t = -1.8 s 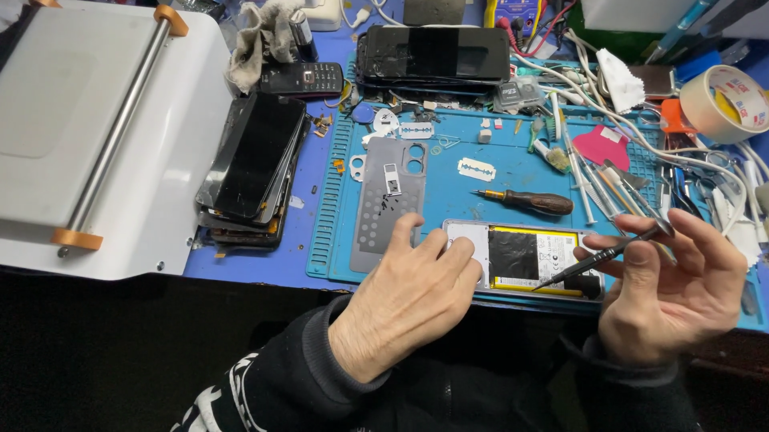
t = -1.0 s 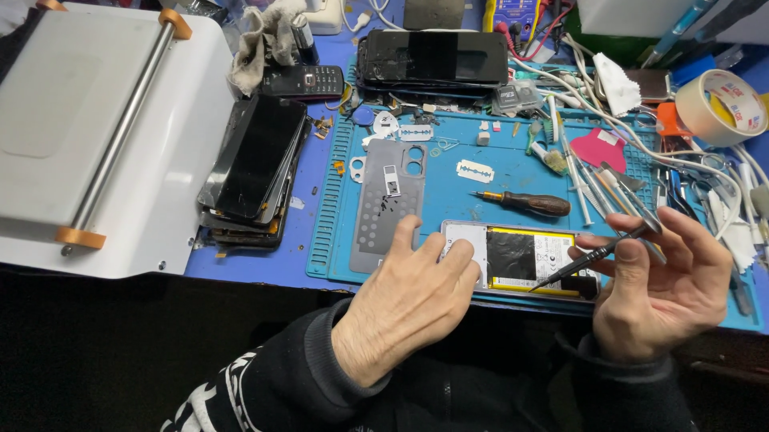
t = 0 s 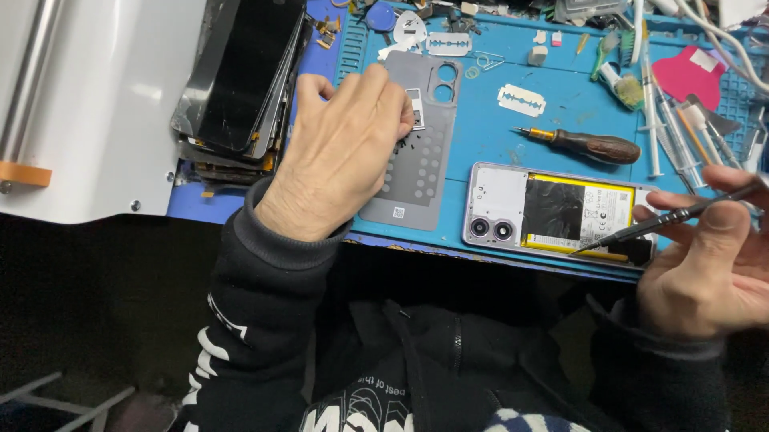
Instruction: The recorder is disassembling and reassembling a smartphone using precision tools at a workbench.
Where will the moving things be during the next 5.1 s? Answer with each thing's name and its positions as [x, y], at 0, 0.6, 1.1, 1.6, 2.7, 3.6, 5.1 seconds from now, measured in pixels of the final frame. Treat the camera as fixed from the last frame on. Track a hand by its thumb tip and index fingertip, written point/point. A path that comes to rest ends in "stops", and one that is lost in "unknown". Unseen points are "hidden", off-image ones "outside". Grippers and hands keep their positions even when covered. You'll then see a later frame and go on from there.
slim black precision screwdriver with silver cap: [667, 220] [685, 236] [719, 279] [705, 208] [713, 224] [742, 236] [763, 169]
left hand: [402, 118]/[395, 119] [391, 148]/[391, 135] [391, 173]/[404, 147] [435, 213]/[449, 199] [506, 252]/[520, 172] [523, 260]/[541, 150] [524, 256]/[542, 172]
right hand: [724, 218]/[723, 198] [763, 252]/[719, 223] outside/[735, 259] [716, 218]/[704, 192] [745, 226]/[739, 208] [706, 211]/[724, 191] [755, 182]/outside

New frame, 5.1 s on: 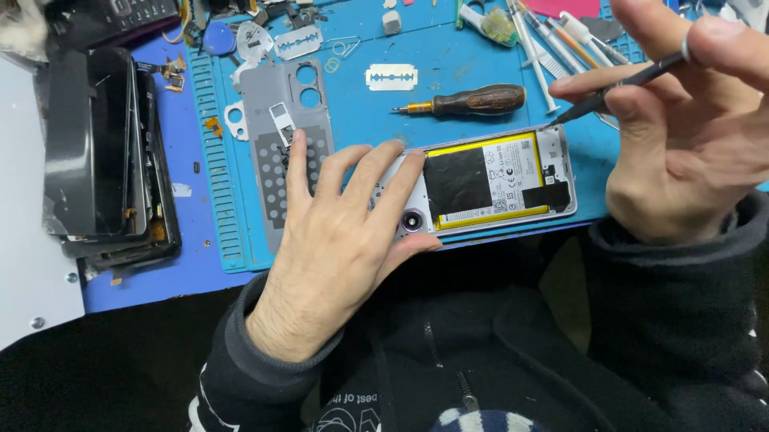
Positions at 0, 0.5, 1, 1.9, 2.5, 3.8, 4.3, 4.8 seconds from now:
slim black precision screwdriver with silver cap: [622, 86] [601, 69] [568, 85] [585, 94] [573, 83] [629, 52] [693, 56] [676, 58]
left hand: [433, 245]/[416, 155] [539, 154]/[550, 71] [589, 109]/[597, 46] [502, 127]/[517, 104] [504, 124]/[517, 102] [517, 126]/[499, 140] [543, 119]/[519, 130] [533, 114]/[521, 98]
right hand: [623, 101]/[686, 56] [600, 67]/[691, 13] [602, 53]/[641, 35] [602, 39]/[675, 4] [596, 37]/outside [662, 30]/outside [709, 60]/outside [699, 50]/outside

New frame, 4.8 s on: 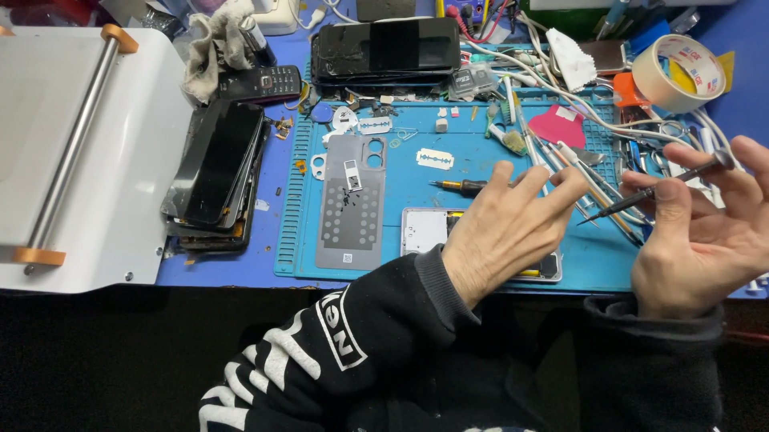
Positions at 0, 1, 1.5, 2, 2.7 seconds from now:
slim black precision screwdriver with silver cap: [651, 192] [646, 195] [646, 193] [652, 205] [605, 214]
left hand: [552, 209]/[545, 198] [542, 209]/[535, 199] [549, 217]/[545, 209] [552, 230]/[539, 221] [448, 245]/[458, 221]
right hand: [666, 189]/[736, 156] [663, 196]/[738, 157] [662, 197]/[735, 159] [665, 194]/[736, 160] [573, 216]/[575, 181]

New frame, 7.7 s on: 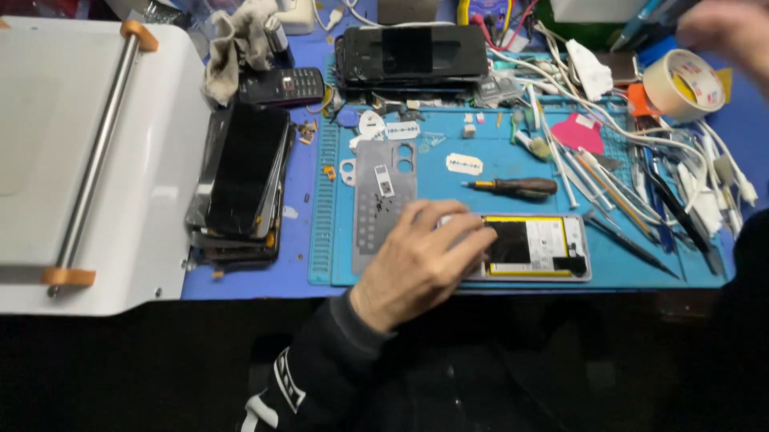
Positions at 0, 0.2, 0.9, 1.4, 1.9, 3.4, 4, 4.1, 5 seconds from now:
brown-handled screwdriver with gold collar: [512, 187] [512, 187] [536, 182] [674, 219] [654, 214] [648, 223] [580, 248] [569, 247] [499, 195]
left hand: [474, 256]/[486, 233] [470, 260]/[480, 235] [479, 267]/[482, 245] [484, 274]/[480, 232] [483, 270]/[483, 233] [483, 272]/[481, 238] [512, 248]/[518, 212] [496, 246]/[509, 225] [376, 217]/[369, 182]

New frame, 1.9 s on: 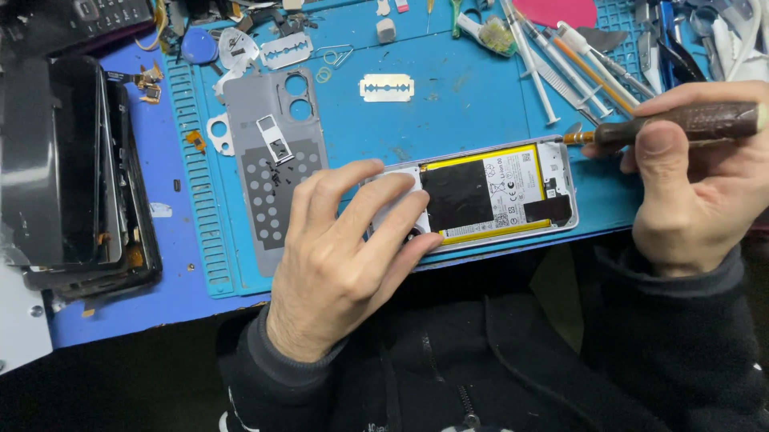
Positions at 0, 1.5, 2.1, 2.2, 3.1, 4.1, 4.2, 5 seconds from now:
slim black precision screwdriver with silver cap: hidden hidden hidden hidden hidden [740, 71] [724, 69] [674, 70]
brown-handled screwdriver with gold collar: [661, 126] [650, 136] [554, 185] [538, 187] [444, 120] [461, 112] stops
left hand: [427, 239]/[418, 194] [427, 242]/[417, 200] [455, 218]/[456, 169] [434, 216]/[447, 188] [267, 197]/[231, 155] [500, 220]/[484, 151] [516, 220]/[494, 148] [516, 211]/[501, 154]
right hand: [652, 130]/[658, 124] [636, 140]/[647, 132] [536, 193]/[555, 159] [523, 199]/[537, 161] [463, 143]/[451, 109] [746, 88]/[717, 76] [737, 87]/[721, 71] [638, 83]/[751, 26]

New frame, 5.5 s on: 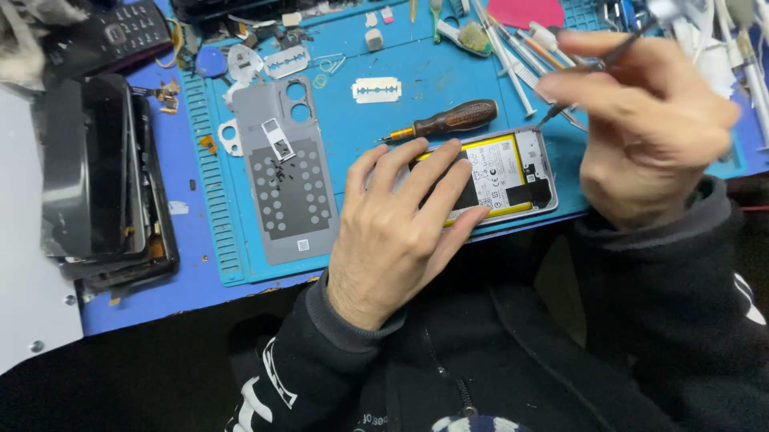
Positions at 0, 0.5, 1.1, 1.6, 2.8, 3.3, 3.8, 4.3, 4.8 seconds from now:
slim black precision screwdriver with silver cap: [597, 68] [639, 76] [619, 82] [582, 95] [577, 93] [588, 78] [627, 103] [552, 149] [554, 160]
right hand: [581, 79]/[594, 43] [639, 90]/[666, 61] [603, 107]/[681, 48] [583, 102]/[651, 47] [610, 61]/[628, 32] [625, 47]/outside [672, 59]/[693, 0] [560, 143]/[532, 114] [544, 161]/[531, 125]

